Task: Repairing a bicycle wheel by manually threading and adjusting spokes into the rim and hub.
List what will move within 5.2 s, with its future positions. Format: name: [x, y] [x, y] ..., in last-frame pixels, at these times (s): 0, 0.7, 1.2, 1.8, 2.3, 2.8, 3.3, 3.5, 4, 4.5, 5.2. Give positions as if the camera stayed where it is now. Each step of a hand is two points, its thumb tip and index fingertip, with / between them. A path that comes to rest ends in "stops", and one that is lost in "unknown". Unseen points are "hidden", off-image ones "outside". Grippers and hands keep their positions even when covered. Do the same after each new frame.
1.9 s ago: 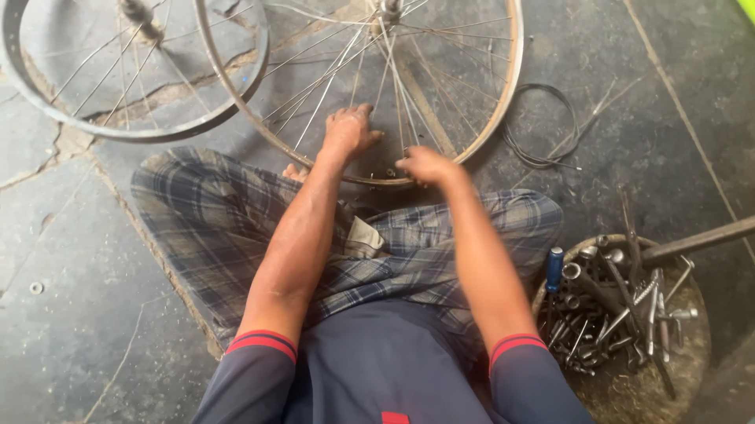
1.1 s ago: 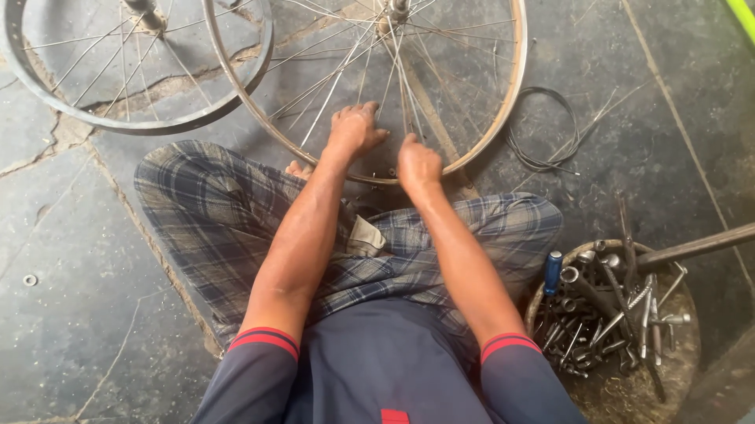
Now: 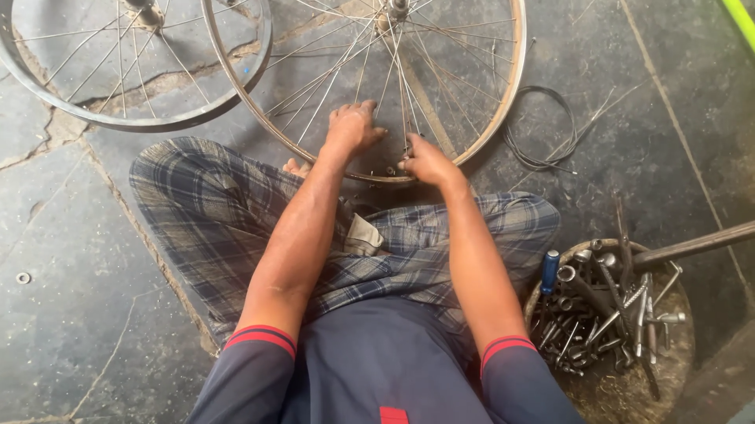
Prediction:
small round metal spoke key: [407, 157] [408, 159] [408, 160] hidden hidden [412, 171] [412, 169] [412, 168] [411, 165] [409, 165] [404, 166]
right hand: [400, 165]/[409, 134] [404, 161]/[408, 148] [400, 165]/[406, 150] [405, 159]/[413, 146] [398, 168]/[406, 152] [407, 166]/[409, 152] [400, 165]/[414, 142] [396, 172]/[408, 148] [411, 168]/[406, 147] [408, 169]/[407, 150] [408, 161]/[414, 153]

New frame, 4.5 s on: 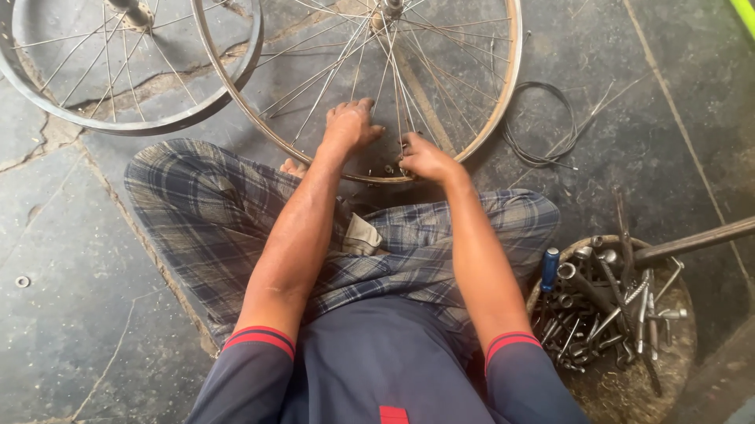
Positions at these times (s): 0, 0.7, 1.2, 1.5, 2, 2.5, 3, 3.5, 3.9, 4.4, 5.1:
large rusty spoked bicycle wheel: [381, 19] [379, 22] [380, 23] [379, 24] [379, 25] [385, 35] [381, 38] stops
left hand: [382, 131]/[371, 101] [382, 134]/[370, 103] [382, 134]/[371, 104] [382, 134]/[370, 104] [394, 132]/[396, 89] [418, 192]/[413, 176] [430, 187]/[445, 153] [421, 186]/[444, 141] [422, 184]/[446, 141] stops
right hand: [404, 162]/[403, 142] [403, 153]/[410, 145] [397, 161]/[409, 145] [400, 165]/[410, 149] [426, 159]/[428, 156] [436, 187]/[432, 186] [440, 182]/[441, 180] stops

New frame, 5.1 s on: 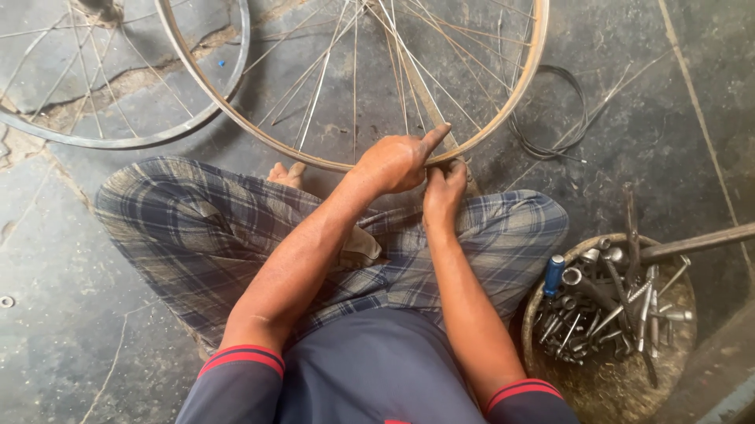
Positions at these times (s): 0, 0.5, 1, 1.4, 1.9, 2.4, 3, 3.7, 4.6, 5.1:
left hand: [419, 167]/[443, 119] [419, 177]/[442, 123] [378, 121]/[375, 111] [412, 138]/[417, 124] [423, 169]/[431, 155] [420, 172]/[429, 157] [425, 175]/[435, 153] [423, 176]/[441, 141] stops

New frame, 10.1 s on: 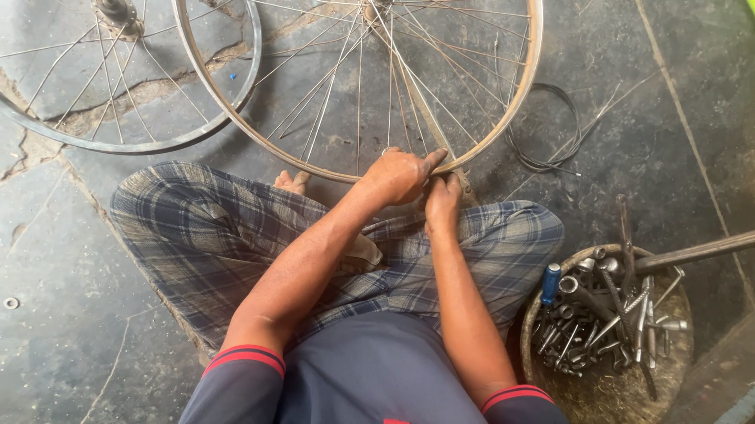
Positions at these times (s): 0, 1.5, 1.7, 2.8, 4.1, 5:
left hand: [422, 181]/[441, 148] [423, 181]/[442, 148] [421, 180]/[441, 146] [422, 178]/[440, 144] [391, 126]/[395, 93] [377, 123]/[371, 85]
right hand: [435, 175]/[431, 168] [437, 174]/[431, 167] [434, 174]/[433, 166] [434, 174]/[435, 166] [433, 166]/[431, 164] [400, 184]/[397, 172]

